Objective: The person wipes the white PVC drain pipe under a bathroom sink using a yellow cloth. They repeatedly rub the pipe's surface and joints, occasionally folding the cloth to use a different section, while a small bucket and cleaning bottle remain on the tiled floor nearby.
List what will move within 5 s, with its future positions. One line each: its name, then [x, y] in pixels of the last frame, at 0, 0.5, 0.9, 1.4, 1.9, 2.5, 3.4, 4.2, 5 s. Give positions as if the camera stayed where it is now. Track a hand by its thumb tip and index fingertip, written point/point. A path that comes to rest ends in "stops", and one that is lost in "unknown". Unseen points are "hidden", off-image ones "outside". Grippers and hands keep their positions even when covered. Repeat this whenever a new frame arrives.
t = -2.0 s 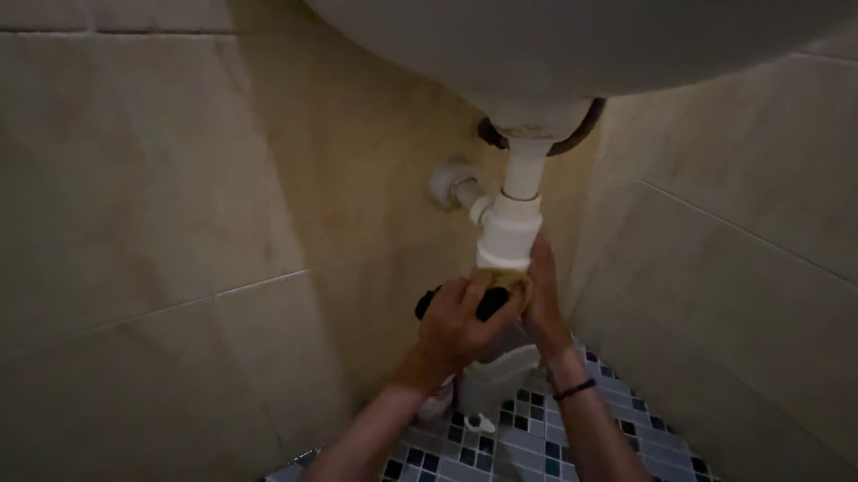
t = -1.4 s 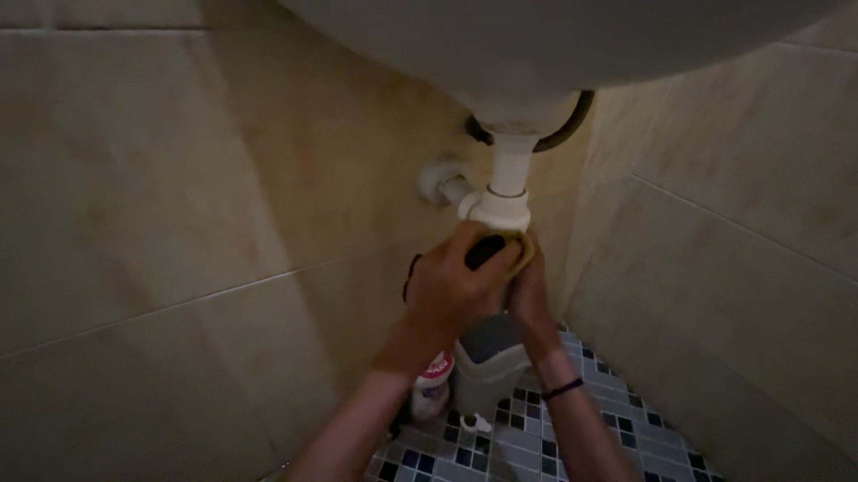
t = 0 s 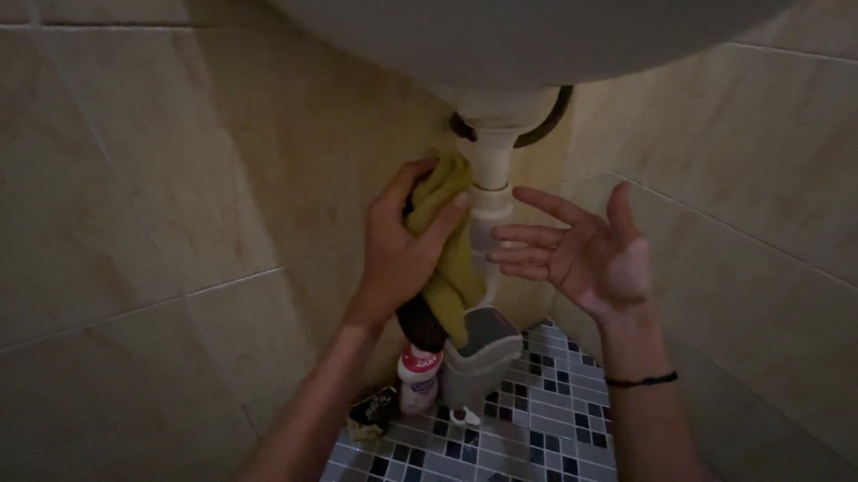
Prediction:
yellow and black cloth: [444, 249] [437, 229] [414, 243] [448, 241] [460, 295] [516, 233] [481, 255] [496, 255] [502, 270]
left hand: [461, 197]/[443, 165] [453, 202]/[436, 165] [416, 188]/[406, 157] [425, 185]/[451, 166] [440, 188]/[472, 189] [445, 239]/[476, 177] [444, 228]/[476, 189] [457, 234]/[484, 187] [451, 239]/[478, 193]
right hand: [627, 184]/[516, 194] [506, 266]/[472, 185] [465, 284]/[504, 191] [429, 262]/[469, 189] [459, 260]/[468, 279] [515, 250]/[546, 213] [449, 280]/[464, 262] [466, 281]/[475, 258] [478, 299]/[484, 263]

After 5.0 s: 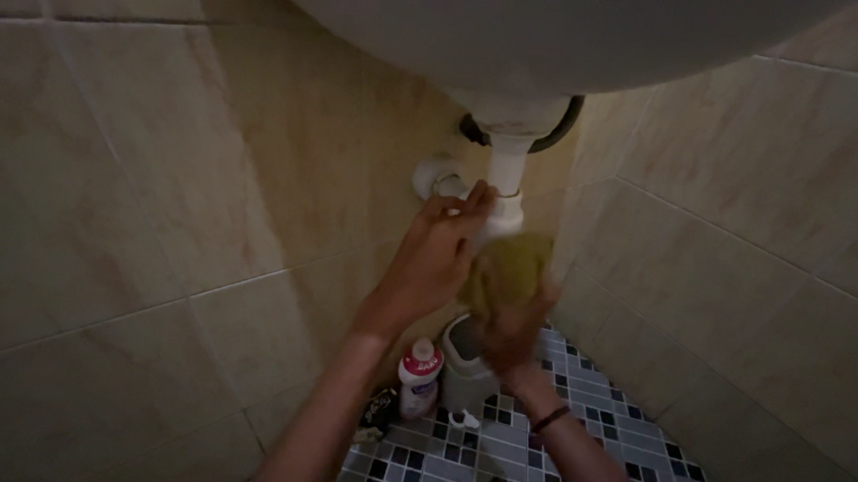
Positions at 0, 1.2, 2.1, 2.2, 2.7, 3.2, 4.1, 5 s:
yellow and black cloth: [511, 273] [523, 222] [505, 234] [490, 269] [521, 213] [486, 294] [478, 305] [505, 258]
left hand: [463, 242]/[492, 195] [442, 238]/[483, 188] [460, 224]/[473, 166] [443, 226]/[474, 174] [468, 227]/[478, 155] [452, 240]/[466, 173] [461, 225]/[477, 155] [466, 224]/[494, 186]
right hand: [486, 301]/[493, 265] [493, 243]/[529, 207] [482, 250]/[502, 224] [481, 282]/[483, 261] [488, 224]/[517, 183] [477, 306]/[471, 284] [458, 315]/[461, 294] [474, 277]/[499, 248]

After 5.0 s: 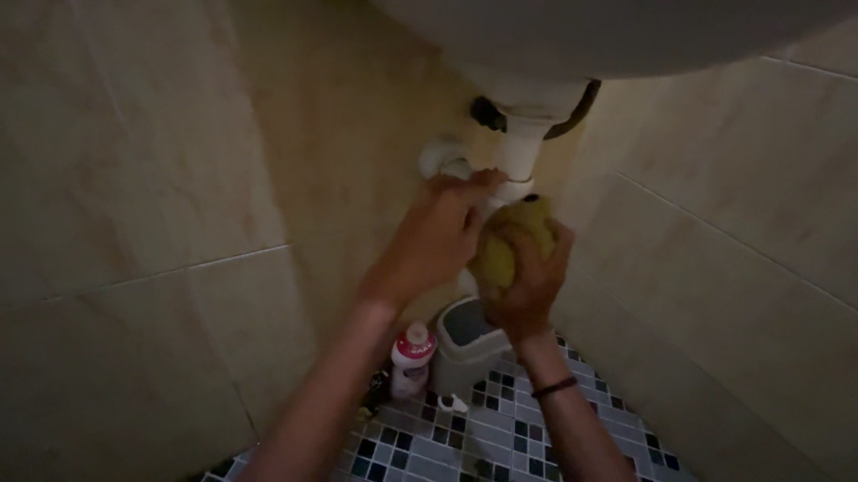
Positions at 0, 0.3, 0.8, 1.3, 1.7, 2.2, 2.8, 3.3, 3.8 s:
yellow and black cloth: [511, 241] [475, 293] [405, 353] [594, 216] [495, 233] [501, 239] [509, 271] [501, 247] [497, 260]
left hand: [477, 203]/[507, 167] [464, 215]/[490, 173] [473, 212]/[502, 175] [466, 199]/[499, 169] [470, 211]/[499, 168] [483, 204]/[500, 183] [508, 185]/[508, 189] [504, 185]/[503, 184] [513, 185]/[508, 172]
right hand: [478, 258]/[506, 230] [451, 307]/[466, 279] [395, 379]/[390, 335] [476, 252]/[501, 213] [461, 257]/[479, 220] [471, 249]/[514, 199] [490, 269]/[540, 233] [473, 255]/[512, 213] [474, 250]/[531, 195]

